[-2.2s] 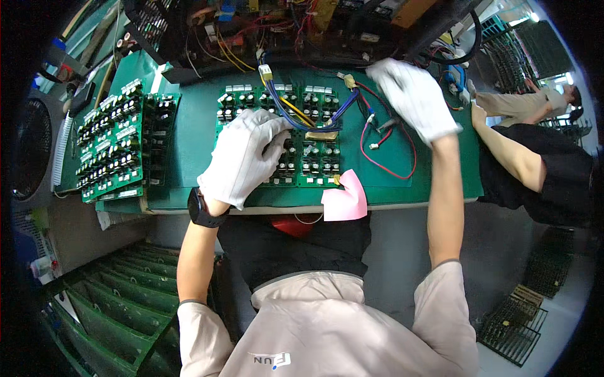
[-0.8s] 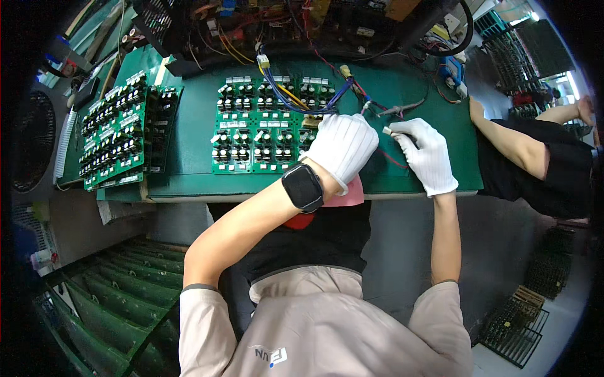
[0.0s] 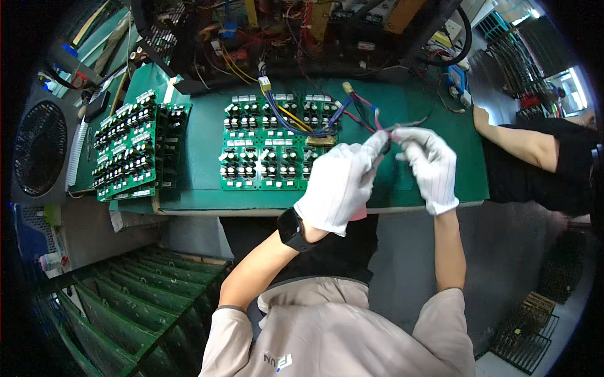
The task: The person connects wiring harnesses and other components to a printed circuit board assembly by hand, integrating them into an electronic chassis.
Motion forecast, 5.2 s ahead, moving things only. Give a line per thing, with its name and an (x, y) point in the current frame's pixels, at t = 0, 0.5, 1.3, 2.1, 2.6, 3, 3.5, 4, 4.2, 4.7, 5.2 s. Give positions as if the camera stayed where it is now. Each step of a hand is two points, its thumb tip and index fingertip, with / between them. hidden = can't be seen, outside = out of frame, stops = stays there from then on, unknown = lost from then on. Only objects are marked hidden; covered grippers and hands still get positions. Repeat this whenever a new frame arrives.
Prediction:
red and black wire lead with white plug: (383, 137) (365, 158) (360, 161) (350, 162) (352, 166) (345, 164) (359, 160) (359, 156) (360, 156) (365, 148) (365, 150)
left hand: (376, 162)/(382, 135) (362, 174)/(348, 117) (309, 217)/(326, 198) (270, 177)/(280, 147) (294, 184)/(297, 162) (326, 190)/(316, 171) (274, 153)/(272, 139) (276, 154)/(271, 138) unknown
right hand: (406, 144)/(399, 135) (367, 178)/(360, 153) (345, 184)/(337, 171) (341, 180)/(336, 173) (345, 184)/(339, 173) (338, 183)/(331, 172) (341, 178)/(344, 175) (342, 177)/(347, 174) (342, 178)/(347, 174) (336, 185)/(344, 178) (334, 187)/(339, 182)

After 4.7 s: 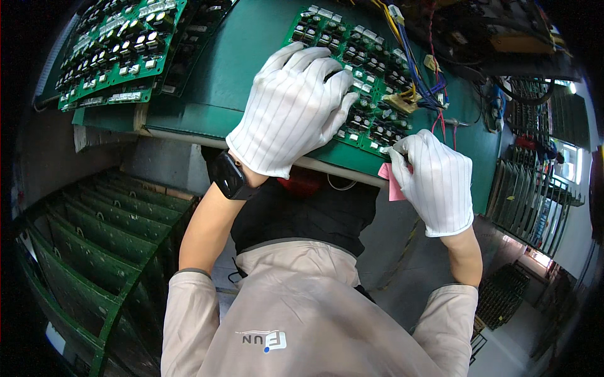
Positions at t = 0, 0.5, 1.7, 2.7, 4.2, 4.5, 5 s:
red and black wire lead with white plug: (438, 132) (437, 135) (433, 158) stops
left hand: (345, 95)/(349, 75) (348, 96)/(347, 75) (347, 89)/(356, 72) (379, 58)/(373, 44) stops
right hand: (395, 156)/(406, 152) (391, 157)/(400, 155) (424, 67)/(422, 65) (444, 63)/(425, 48) (447, 52)/(431, 46) stops

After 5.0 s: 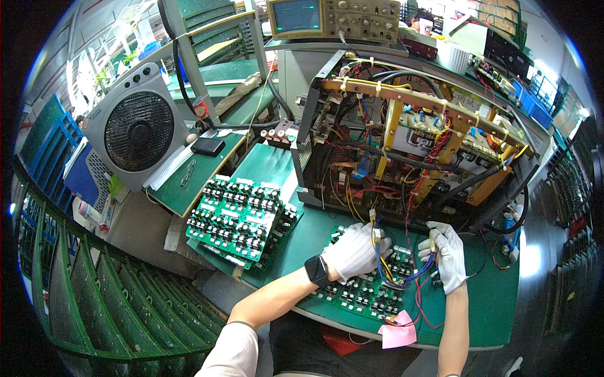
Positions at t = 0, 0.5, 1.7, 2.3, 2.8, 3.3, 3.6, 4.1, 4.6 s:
red and black wire lead with white plug: (421, 315) (421, 315) (421, 315) (422, 301) (421, 310) (418, 299) (418, 316) stops
left hand: (387, 252)/(384, 244) (387, 252)/(384, 244) (384, 248)/(383, 241) (378, 286)/(383, 270) (378, 279)/(387, 263) (380, 280)/(389, 264) (379, 280)/(389, 263) (379, 287)/(392, 269) (385, 284)/(397, 270)
right hand: (436, 228)/(429, 225) (434, 230)/(429, 227) (432, 232)/(434, 223) (384, 325)/(390, 317) (387, 326)/(388, 321) (404, 322)/(413, 315) (404, 295)/(418, 282) (393, 291)/(402, 283) (396, 288)/(405, 280)

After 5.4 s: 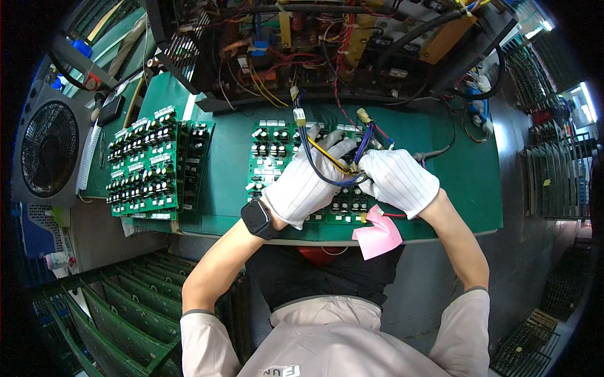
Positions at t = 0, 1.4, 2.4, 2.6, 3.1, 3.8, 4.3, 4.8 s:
blue and yellow wiring harness with tan connector: (343, 175) hidden (375, 138) (384, 132) (364, 104) (338, 108) (308, 151) (304, 157)
left hand: (334, 180)/(353, 166) (325, 130)/(317, 124) (362, 154)/(349, 140) (371, 145)/(355, 131) (350, 131)/(348, 122) (333, 141)/(331, 132) (302, 164)/(298, 149) (306, 169)/(304, 153)
right hand: (362, 180)/(368, 169) (338, 123)/(342, 126) (372, 160)/(364, 152) (379, 150)/(372, 145) (365, 150)/(362, 145) (340, 162)/(331, 149) (321, 163)/(322, 151) (324, 164)/(328, 152)

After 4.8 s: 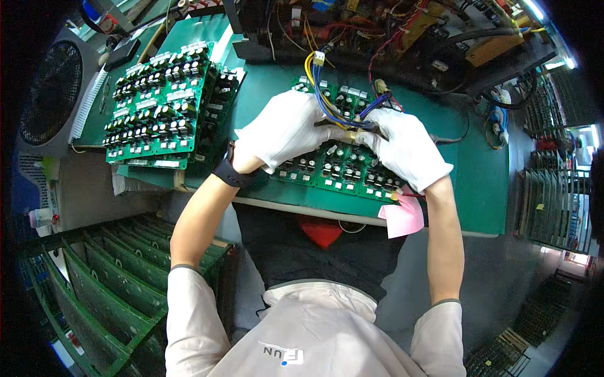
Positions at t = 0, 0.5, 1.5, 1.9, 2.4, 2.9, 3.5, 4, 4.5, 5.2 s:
red and black wire lead with white plug: (417, 192) (417, 192) (417, 192) (417, 192) (417, 192) (417, 192) (420, 173) (431, 172) (424, 179) (388, 159)
blue and yellow wiring harness with tan connector: (345, 123) (350, 121) (348, 128) (347, 128) (339, 136) (349, 128) stops
left hand: (344, 136)/(342, 120) (342, 130)/(341, 118) (339, 137)/(337, 119) (342, 140)/(340, 124) (326, 140)/(325, 131) (304, 124)/(315, 110) (319, 91)/(335, 86) (321, 92)/(336, 87) (325, 95)/(336, 84) (329, 92)/(333, 85)
right hand: (362, 135)/(366, 124) (361, 134)/(369, 124) (358, 139)/(365, 128) (351, 143)/(362, 131) (349, 148)/(358, 137) (439, 139)/(434, 128) (424, 133)/(419, 126) (455, 157)/(447, 135) (432, 204)/(432, 186) (371, 188)/(361, 170)

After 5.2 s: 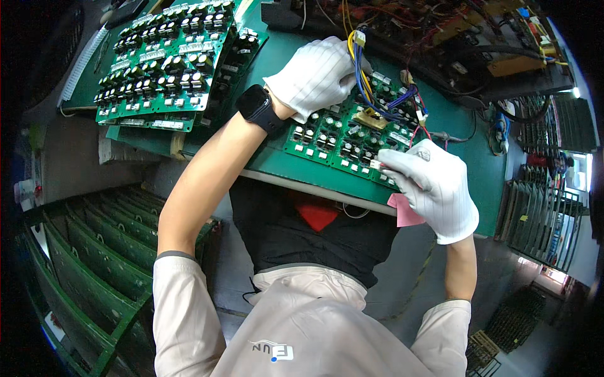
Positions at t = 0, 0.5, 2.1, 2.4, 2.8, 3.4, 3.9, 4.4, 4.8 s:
red and black wire lead with white plug: (408, 149) (415, 153) (413, 157) (411, 153) (415, 153) (419, 162) (421, 164) (414, 174) (414, 174)
right hand: (390, 176)/(383, 155) (392, 194)/(371, 173) (362, 171)/(366, 169) (368, 170)/(370, 163) (372, 169)/(374, 167) (366, 171)/(372, 172) (366, 174)/(369, 164) (451, 298)/(477, 306) (451, 310)/(464, 300)

